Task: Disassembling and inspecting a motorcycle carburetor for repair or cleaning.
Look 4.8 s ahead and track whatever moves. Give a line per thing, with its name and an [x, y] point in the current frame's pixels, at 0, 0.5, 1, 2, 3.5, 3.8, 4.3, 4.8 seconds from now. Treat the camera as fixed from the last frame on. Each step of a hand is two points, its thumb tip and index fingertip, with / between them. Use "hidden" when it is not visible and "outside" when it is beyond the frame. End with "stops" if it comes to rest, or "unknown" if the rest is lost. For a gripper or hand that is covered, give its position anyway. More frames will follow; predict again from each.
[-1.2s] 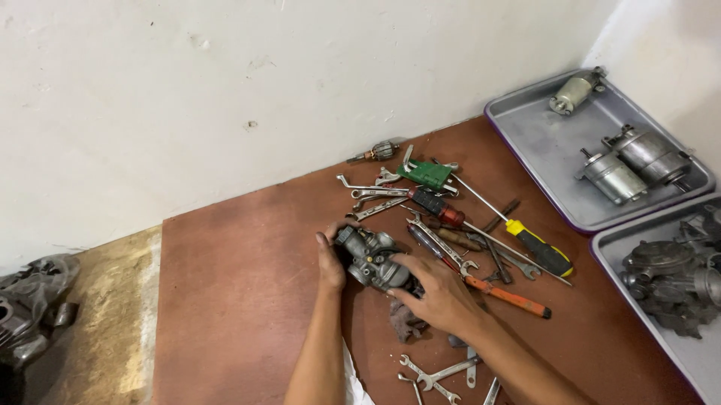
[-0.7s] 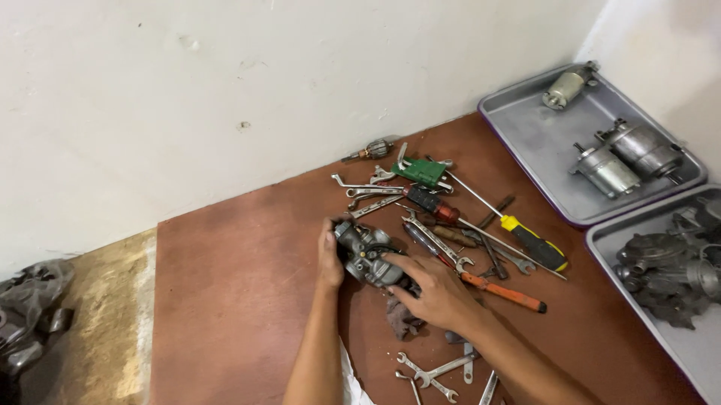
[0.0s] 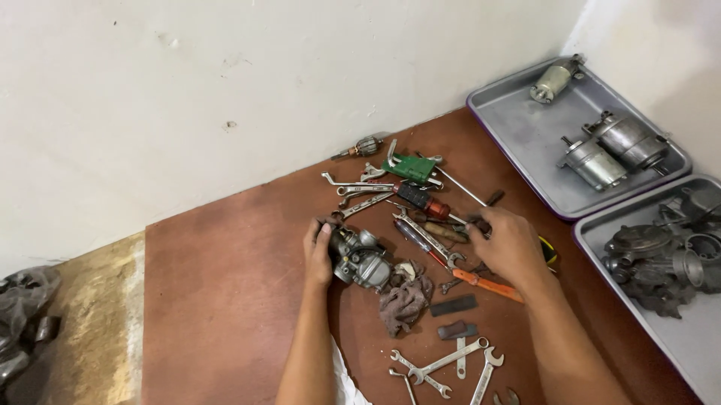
metal motorcycle carburetor: [359, 260] [361, 261] [359, 261] [362, 261] [351, 257] [334, 253] [332, 256] [324, 254]
long screwdriver with red and black handle: [448, 216] [452, 217] [450, 219] [451, 217] [489, 232] [498, 225] [481, 239] [497, 251]
left hand: [330, 226]/[339, 223] [325, 224]/[341, 225] [318, 227]/[339, 222] [332, 230]/[340, 223] [317, 221]/[321, 229] [292, 225]/[298, 231] [291, 227]/[296, 236] [281, 229]/[286, 234]
right hand: [467, 233]/[476, 219] [475, 240]/[478, 228] [472, 238]/[477, 228] [468, 233]/[471, 219] [473, 242]/[475, 228] [497, 232]/[494, 222] [495, 239]/[488, 216] [524, 258]/[521, 221]

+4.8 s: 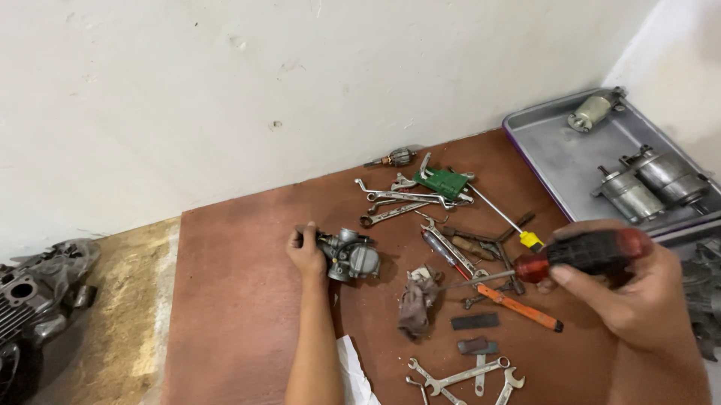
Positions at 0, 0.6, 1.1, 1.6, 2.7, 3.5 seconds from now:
metal motorcycle carburetor: [348, 255] [324, 255] [322, 255] [322, 257] [318, 258] [322, 248]
long screwdriver with red and black handle: [535, 268] [475, 240] [468, 243] [467, 245] [460, 262] [455, 259]
dirty brownish-gray rag: [416, 306] [423, 318] stops
left hand: [310, 226]/[314, 231] [261, 235]/[286, 238] [265, 226]/[281, 239] [272, 227]/[280, 243] [269, 227]/[276, 243] [290, 226]/[289, 237]
right hand: [560, 279]/[560, 241] [523, 242]/[520, 226] [514, 241]/[515, 240] [514, 240]/[507, 238] [500, 263]/[489, 249] [476, 271]/[457, 254]

